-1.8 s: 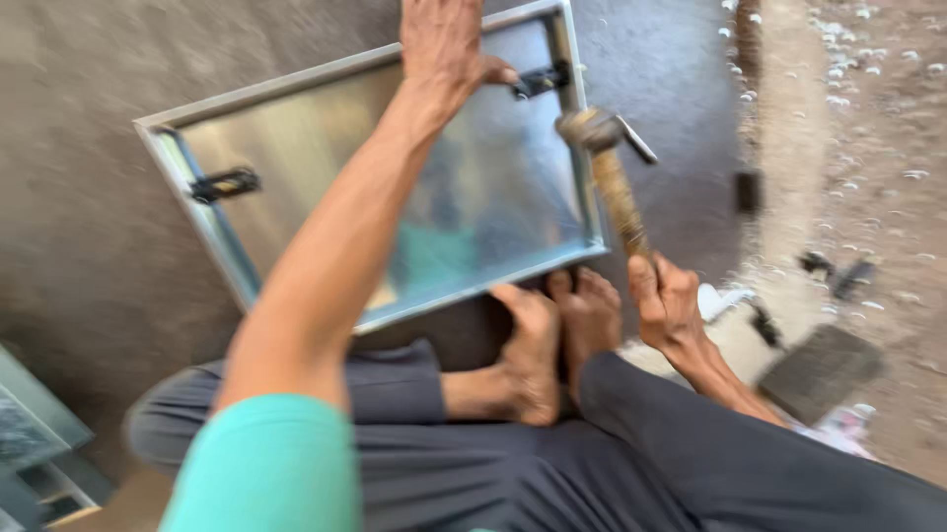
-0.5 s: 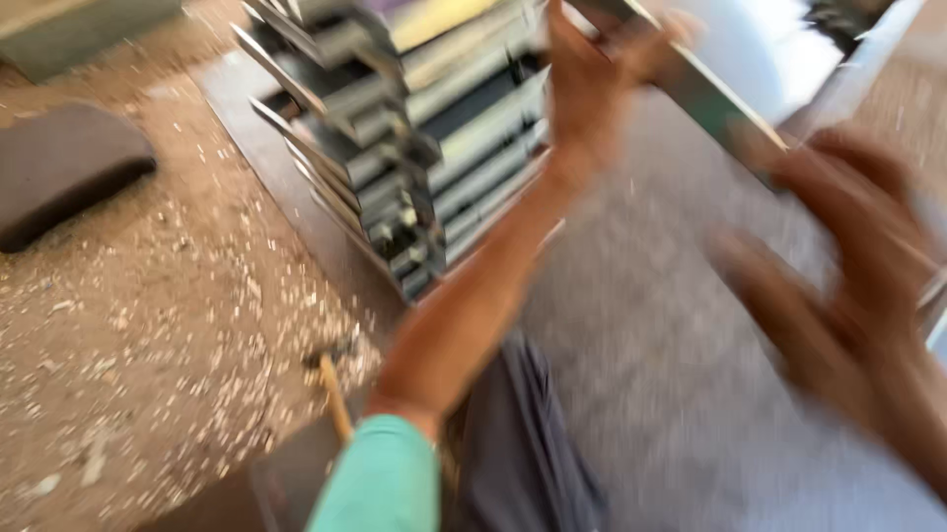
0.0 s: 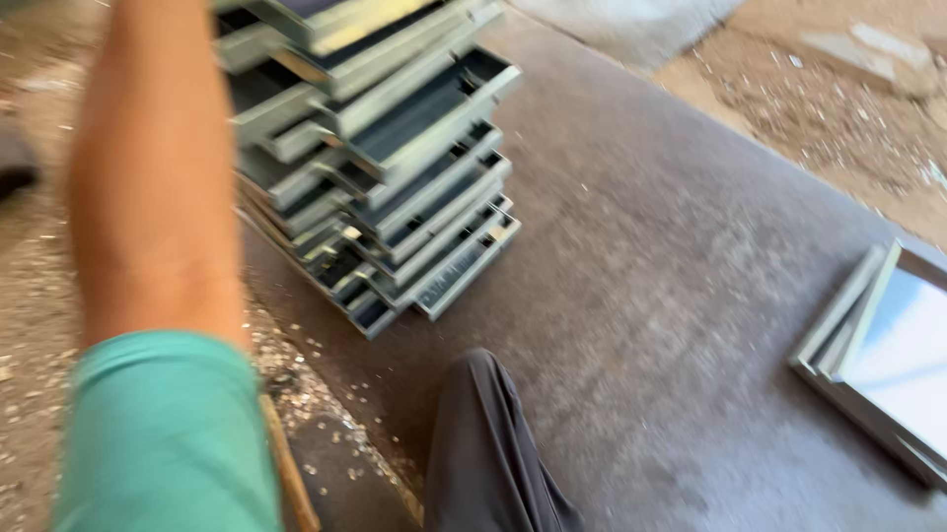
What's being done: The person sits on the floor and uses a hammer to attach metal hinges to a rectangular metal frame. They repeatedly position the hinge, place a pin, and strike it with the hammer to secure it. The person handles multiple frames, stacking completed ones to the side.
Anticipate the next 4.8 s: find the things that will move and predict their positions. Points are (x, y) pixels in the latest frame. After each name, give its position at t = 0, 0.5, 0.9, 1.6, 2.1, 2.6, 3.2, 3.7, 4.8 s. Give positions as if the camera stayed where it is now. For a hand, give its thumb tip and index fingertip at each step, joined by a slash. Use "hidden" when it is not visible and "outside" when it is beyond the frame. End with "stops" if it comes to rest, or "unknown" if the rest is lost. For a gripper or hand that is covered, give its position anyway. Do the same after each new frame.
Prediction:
rectangular metal frame: (903, 355) outside outside (690, 405) stops
black metal hinge with pin: outside outside outside outside outside (730, 498) (730, 524) (738, 523) outside
left hand: (435, 151)/(419, 118) (570, 421)/(587, 409) outside/(807, 515) outside outside (696, 506)/(718, 474) (704, 513)/(729, 504) (714, 518)/(725, 506) (737, 529)/(744, 520)
right hand: (673, 254)/(681, 206) (863, 445)/(919, 423) (825, 497)/(831, 473) outside outside outside outside outside outside

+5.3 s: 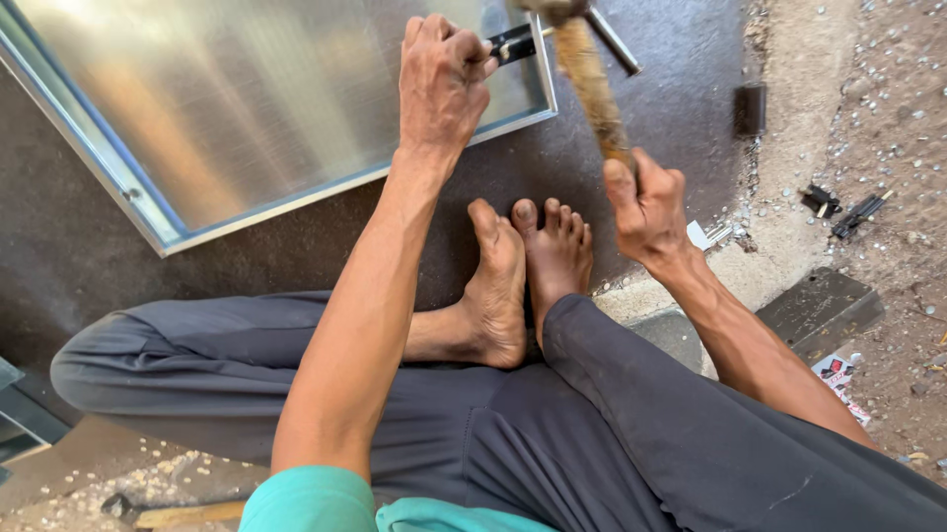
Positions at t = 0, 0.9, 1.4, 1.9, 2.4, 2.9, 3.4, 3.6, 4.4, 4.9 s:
rectangular metal frame: (274, 89) (274, 89) (274, 89) (274, 89) (274, 89) (274, 89) (274, 89) (274, 89) (274, 89) (180, 121)
wooden-handled hammer: (595, 96) (656, 192) (759, 125) (663, 154) (677, 259) (643, 117) (680, 50) (910, 144) (694, 251) (694, 251)
thin steel punch: (613, 41) outside (500, 19) (510, 0) (609, 67) (684, 117) stops
short dark metal cylinder: (749, 111) (749, 111) (749, 111) (749, 111) (749, 111) (510, 17) outside (521, 5) (674, 150) (674, 150)
left hand: (488, 55)/(480, 59) outside (497, 34)/(506, 22) (524, 30)/(520, 20) (748, 112)/(774, 97) (496, 23)/outside (492, 29)/outside (496, 27)/outside (487, 138)/(467, 114) (459, 110)/(423, 97)
right hand: (610, 167)/(616, 190) (668, 257)/(661, 286) (709, 193)/(690, 212) (670, 229)/(661, 259) (684, 312)/(676, 338) (661, 208)/(651, 242) (673, 180)/(664, 211) (731, 181)/(706, 171) (744, 149)/(748, 150) (517, 103)/(560, 23)

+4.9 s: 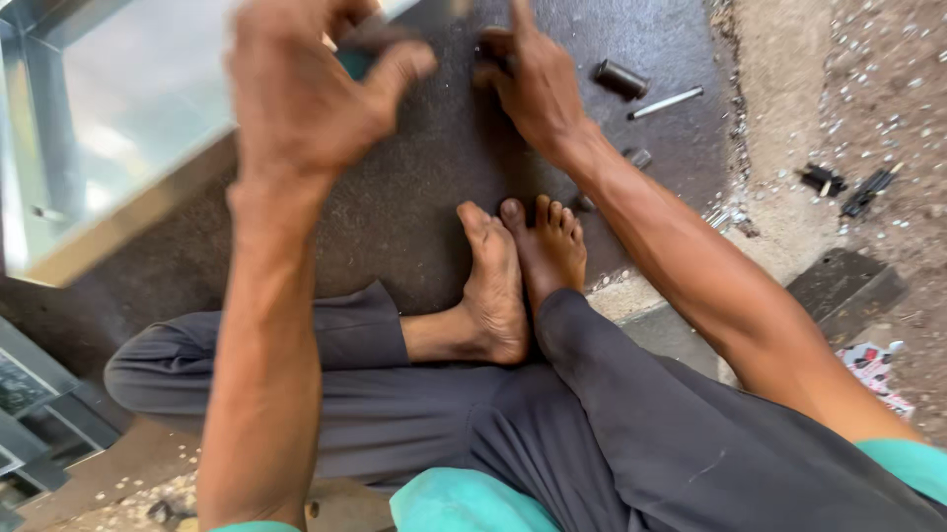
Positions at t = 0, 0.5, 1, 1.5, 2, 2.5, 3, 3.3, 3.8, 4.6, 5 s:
rectangular metal frame: (148, 103) (233, 78) (233, 78) (233, 78) (233, 78) (233, 78) (233, 78) (233, 78) (216, 31) (92, 101) (197, 114)
wooden-handled hammer: (629, 185) (639, 223) (538, 87) (546, 82) (567, 79) (652, 49) (800, 82) (824, 36) (610, 182) (610, 224) (610, 224)
black metal hinge with pin: (469, 5) (469, 5) (469, 5) (469, 5) (469, 5) (469, 5) (469, 5) (469, 5) outside (165, 58) outside
black metal hinge with pin: (821, 179) (821, 179) (821, 179) (821, 179) (821, 179) (821, 179) (821, 179) (821, 179) (821, 179) (821, 179) (765, 179)
left hand: (413, 72)/(374, 60) (440, 118)/(419, 114) (440, 114)/(422, 108) (437, 109)/(424, 106) (428, 27)/(419, 36) outside outside outside outside (335, 316)/(313, 310) (367, 209)/(344, 206)
right hand: (487, 73)/outside (653, 264)/(684, 262) (572, 171)/(584, 178) (575, 166)/(592, 198) (589, 172)/(599, 200) (618, 173)/(614, 183) (629, 170)/(622, 174) (753, 125)/(706, 121) (628, 241)/(640, 247) (389, 186)/(383, 149) (759, 195)/(786, 162)

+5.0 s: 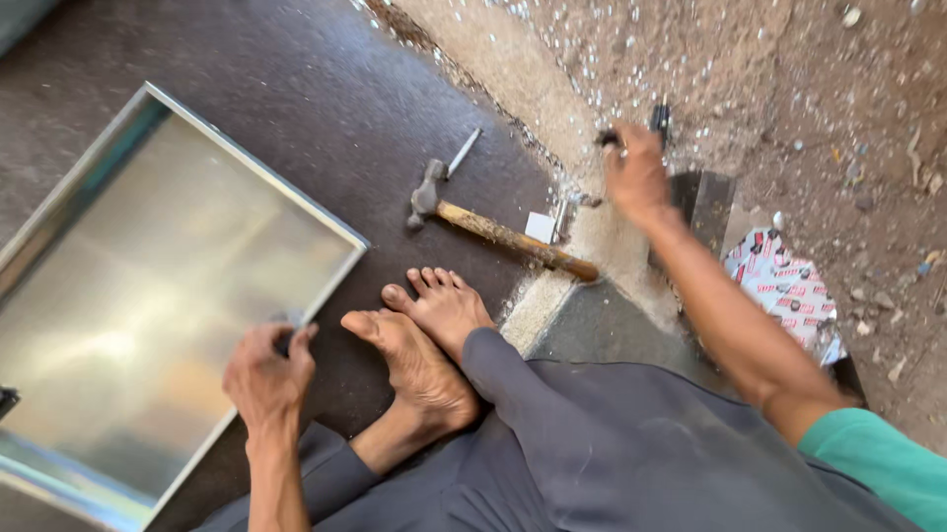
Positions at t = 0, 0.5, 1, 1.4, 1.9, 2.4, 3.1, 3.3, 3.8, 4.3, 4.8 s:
wooden-handled hammer: (500, 235) (500, 235) (500, 235) (500, 235) (500, 235) (500, 235) (382, 177) (348, 167) (370, 137) (557, 108) (388, 162)
thin steel punch: (463, 152) (463, 152) (463, 152) (463, 152) (463, 152) (463, 152) (463, 152) (463, 152) (463, 152) (438, 118) (190, 132)
black metal hinge with pin: (610, 139) (540, 167) (207, 249) (225, 203) (221, 179) (234, 164) (237, 159) (237, 161) (222, 166) (200, 161) (200, 161)
left hand: (309, 325)/(292, 332) (455, 261)/(416, 209) (221, 266)/(187, 236) (231, 220)/(197, 192) (236, 194)/(205, 180) (242, 182)/(215, 173) (248, 176)/(224, 167) (248, 172)/(228, 174) (240, 181)/(203, 165) (435, 150)/(428, 138) (214, 135)/(206, 127)
right hand: (609, 154)/(609, 121) (538, 170)/(530, 166) (443, 62)/(438, 55) (409, 61)/(415, 64) (255, 146)/(263, 138) (268, 176)/(272, 156) (410, 224)/(427, 215) (381, 216)/(410, 226) (401, 192)/(432, 213) (566, 183)/(565, 214) (436, 208)/(455, 234)

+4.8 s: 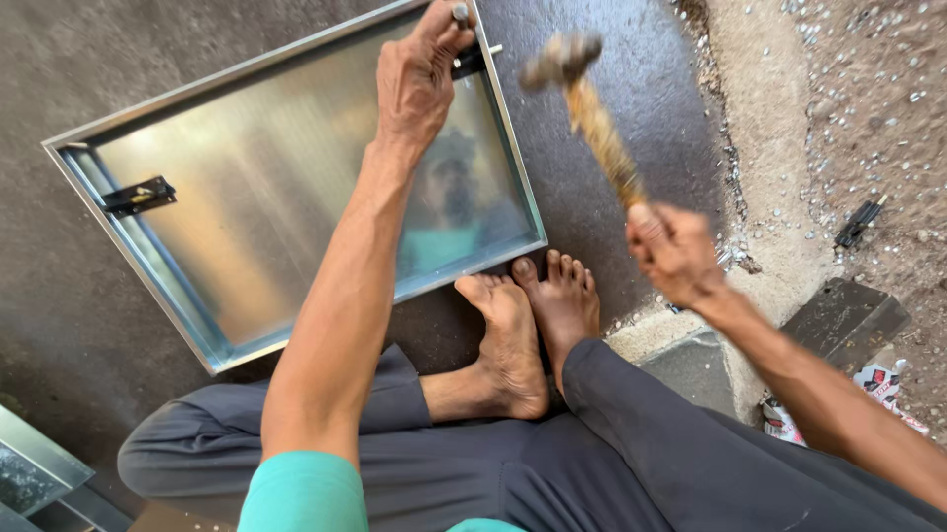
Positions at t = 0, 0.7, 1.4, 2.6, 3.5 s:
rectangular metal frame: (303, 185) (303, 185) (324, 164) (309, 192) (309, 192)
wooden-handled hammer: (601, 136) (589, 77) (666, 149) (567, 98) (659, 287)
thin steel punch: (460, 18) (479, 29) hidden (644, 91) (644, 91)
short dark metal cylinder: hidden hidden hidden (477, 25) (734, 150)
black metal hinge with pin: (469, 62) (469, 62) (470, 36) (469, 59) (469, 59)
left hand: (466, 28)/(465, 15) (470, 34)/(475, 14) outside (472, 29)/(477, 8) (435, 323)/(420, 312)
right hand: (638, 212)/(632, 243) (641, 160)/(650, 198) (685, 211)/(678, 247) (623, 176)/(626, 194) (739, 173)/(742, 174)

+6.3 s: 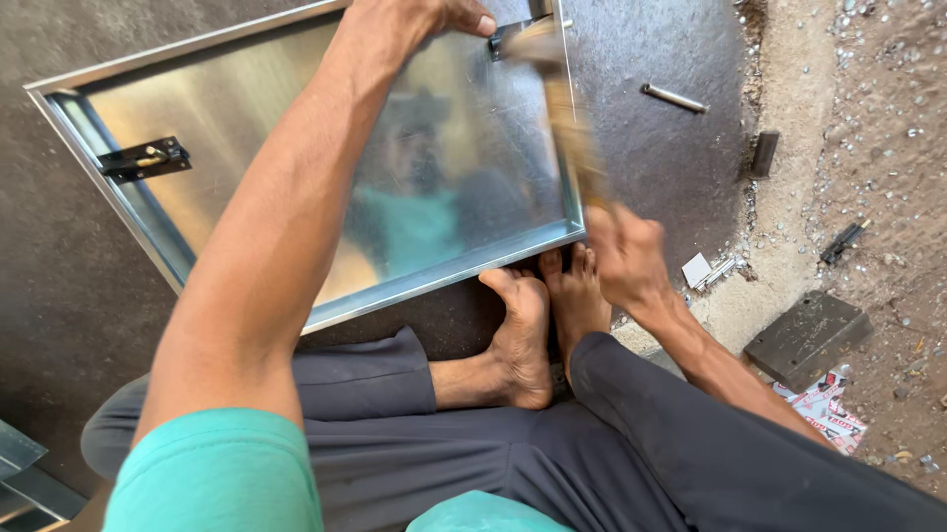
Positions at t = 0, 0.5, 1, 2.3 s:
rectangular metal frame: (318, 163) (318, 163) (340, 159) hidden
wooden-handled hammer: (574, 140) (580, 137) (636, 213) hidden
black metal hinge with pin: (145, 160) (145, 160) (163, 166) hidden
right hand: (596, 209)/(601, 239) (607, 215)/(600, 243) (664, 287)/(657, 287) unknown

